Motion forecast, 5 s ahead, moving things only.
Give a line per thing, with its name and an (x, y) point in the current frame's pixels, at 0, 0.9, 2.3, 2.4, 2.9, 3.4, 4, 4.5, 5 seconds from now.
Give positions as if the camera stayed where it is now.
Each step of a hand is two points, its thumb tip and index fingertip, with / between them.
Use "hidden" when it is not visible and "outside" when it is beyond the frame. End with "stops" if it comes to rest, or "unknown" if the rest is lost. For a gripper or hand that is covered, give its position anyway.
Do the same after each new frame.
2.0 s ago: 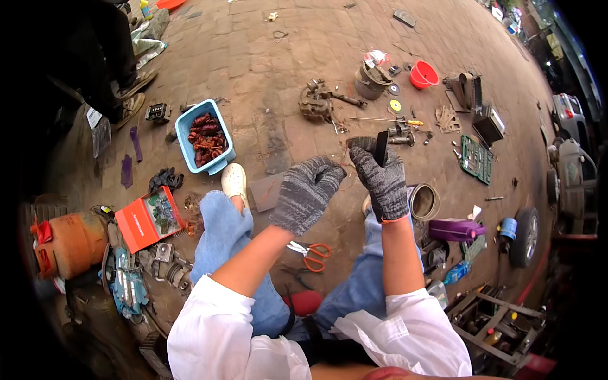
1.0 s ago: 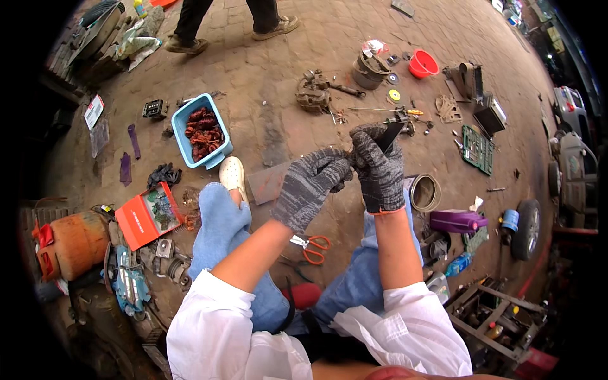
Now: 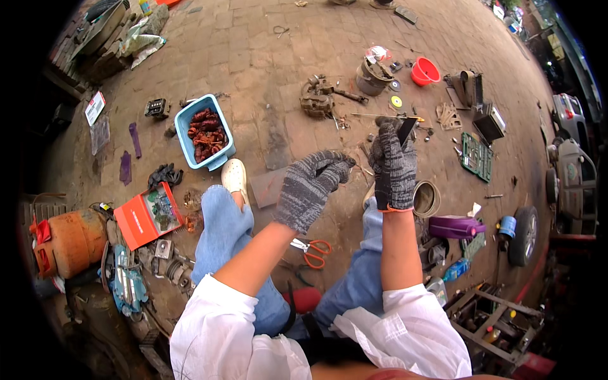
black utility knife blade: (406, 130) (359, 144) (333, 151) (334, 148) (405, 114) (330, 150) (332, 146) (349, 139) (365, 132)
thin copper wire: (361, 167) (340, 146) hidden hidden (338, 155) hidden hidden (332, 147) (345, 152)
left hand: (342, 170)/(347, 163) (328, 162)/(328, 152) (326, 164)/(322, 155) (327, 162)/(323, 154) (324, 162)/(326, 155) (312, 160)/(317, 149) (315, 164)/(318, 148) (319, 160)/(326, 150) (326, 163)/(334, 156)
right hand: (385, 128)/(378, 126) (350, 148)/(349, 140) (340, 155)/(335, 157) (342, 153)/(336, 156) (404, 123)/(397, 122) (324, 164)/(326, 157) (329, 158)/(329, 156) (407, 126)/(399, 129) (349, 142)/(347, 139)

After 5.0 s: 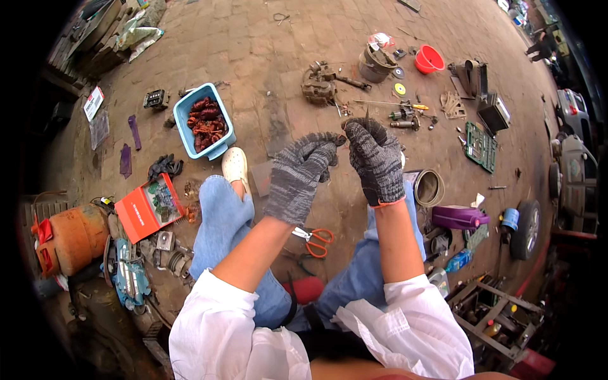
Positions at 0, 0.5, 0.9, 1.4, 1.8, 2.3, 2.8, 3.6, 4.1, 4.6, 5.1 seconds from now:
black utility knife blade: (368, 118) (374, 119) (360, 126) (330, 135) (336, 133) (409, 108) (334, 140) (332, 133) (383, 121) (375, 126) (378, 126)
thin copper wire: (347, 139) (349, 144) (339, 139) (341, 142) (343, 144) (345, 146) (339, 141) (328, 133) (350, 134) (344, 143) (347, 140)
left hand: (327, 150)/(335, 143) (338, 159)/(339, 152) (331, 155)/(330, 144) (325, 151)/(318, 139) (325, 156)/(331, 145) (328, 151)/(334, 143) (324, 148)/(327, 128) (319, 143)/(323, 130) (335, 151)/(340, 140) (335, 154)/(334, 144) (337, 152)/(336, 143)
right hand: (351, 128)/(349, 125) (354, 131)/(352, 126) (349, 131)/(348, 128) (335, 144)/(339, 142) (342, 137)/(342, 143) (407, 115)/(403, 112) (330, 150)/(332, 146) (339, 142)/(337, 134) (359, 125)/(355, 122) (351, 136)/(348, 135) (352, 136)/(351, 130)

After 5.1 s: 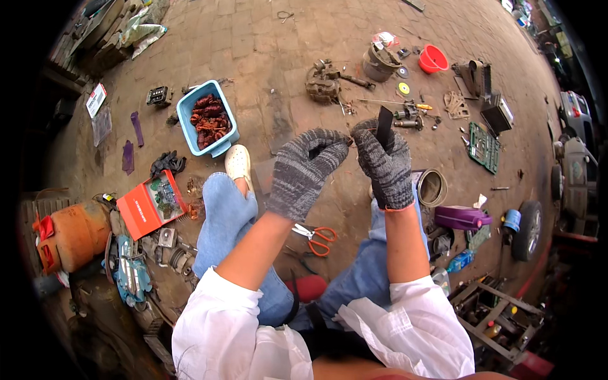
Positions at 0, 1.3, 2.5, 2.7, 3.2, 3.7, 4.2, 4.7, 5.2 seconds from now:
black utility knife blade: (384, 125) (379, 130) (375, 120) (357, 124) (336, 132) (336, 132) (368, 126) (383, 121) (367, 118)
left hand: (342, 150)/(342, 142) (329, 145)/(329, 136) (335, 161)/(342, 153) (330, 146)/(332, 133) (323, 146)/(326, 136) (325, 152)/(330, 140) (328, 152)/(331, 138) (333, 157)/(341, 146) (329, 147)/(331, 135)
right hand: (357, 135)/(357, 129) (351, 135)/(352, 131) (362, 130)/(352, 134) (358, 138)/(357, 132) (338, 147)/(343, 138) (338, 145)/(338, 141) (358, 132)/(352, 133) (357, 125)/(356, 124) (362, 131)/(356, 129)

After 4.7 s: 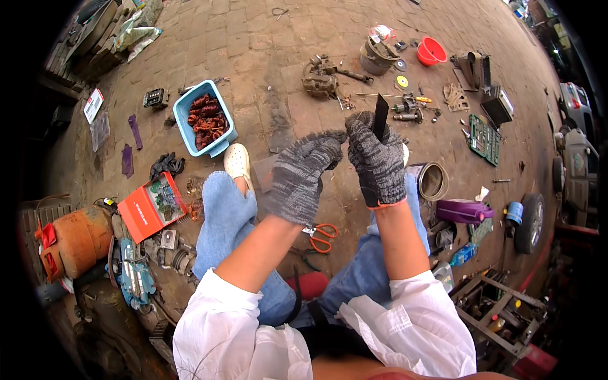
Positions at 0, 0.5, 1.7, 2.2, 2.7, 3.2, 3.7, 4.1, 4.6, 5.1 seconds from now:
black utility knife blade: (380, 116) (364, 114) (331, 126) (330, 124) (402, 103) (356, 139) (336, 134) (398, 99) (417, 110) (387, 123)
thin copper wire: (348, 136) (340, 130) hidden hidden (344, 137) (335, 129) (347, 137) (358, 143) (332, 134) (349, 135)
left hand: (329, 154)/(338, 143) (325, 144)/(327, 132) (326, 152)/(327, 138) (325, 148)/(326, 137) (328, 146)/(330, 131) (319, 140)/(324, 127) (325, 144)/(331, 132) (336, 155)/(339, 140) (325, 142)/(312, 128) (338, 149)/(333, 133)
right hand: (354, 121)/(352, 120) (359, 127)/(353, 125) (332, 140)/(339, 135) (334, 137)/(335, 135) (403, 113)/(391, 119) (355, 147)/(365, 139) (336, 148)/(344, 140) (398, 113)/(391, 115) (406, 110)/(389, 112) (357, 127)/(355, 124)

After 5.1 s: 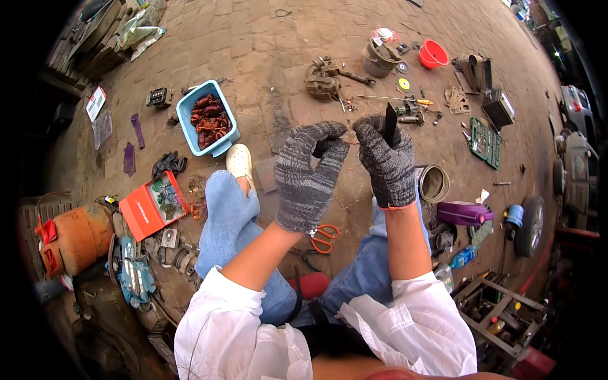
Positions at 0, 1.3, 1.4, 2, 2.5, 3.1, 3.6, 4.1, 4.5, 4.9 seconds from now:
black utility knife blade: (389, 123) (337, 134) (337, 134) (332, 131) (384, 114) (339, 136) stops
thin copper wire: (351, 135) hidden hidden hidden (342, 125) hidden hidden hidden hidden hidden
left hand: (341, 149)/(336, 133) (325, 146)/(327, 133) (325, 146)/(327, 133) (321, 146)/(321, 134) (331, 146)/(332, 130) (330, 148)/(332, 126) (326, 145)/(332, 131) (324, 145)/(331, 131) (328, 149)/(336, 135) (319, 154)/(326, 137)
right hand: (360, 127)/(358, 124) (341, 146)/(349, 136) (339, 149)/(348, 138) (332, 147)/(339, 139) (385, 127)/(387, 122) (339, 153)/(349, 139) (341, 149)/(350, 139) (338, 148)/(345, 138) stops

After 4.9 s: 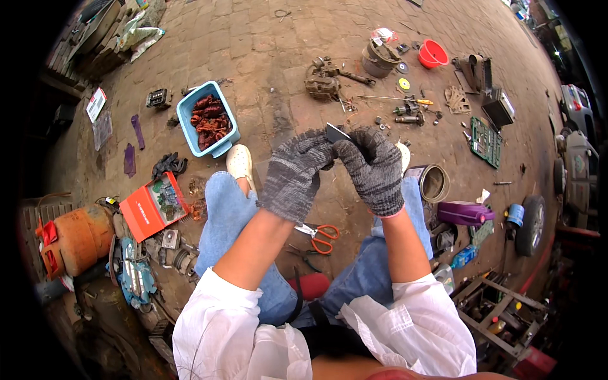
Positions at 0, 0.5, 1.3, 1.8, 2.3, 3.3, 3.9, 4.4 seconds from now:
black utility knife blade: (336, 134) (407, 94) (374, 117) (377, 118) (377, 122) (380, 122) (376, 122) (363, 120)
thin copper wire: hidden (371, 159) (351, 136) (352, 145) (354, 147) (355, 139) (353, 136) (345, 133)
left hand: (319, 155)/(326, 139) (354, 176)/(358, 162) (337, 153)/(339, 138) (342, 155)/(346, 149) (344, 157)/(351, 155) (347, 154)/(348, 146) (340, 149)/(340, 138) (332, 142)/(330, 132)
right hand: (339, 148)/(344, 141) (409, 107)/(401, 109) (357, 127)/(352, 124) (356, 129)/(355, 124) (358, 126)/(356, 119) (361, 130)/(357, 123) stops

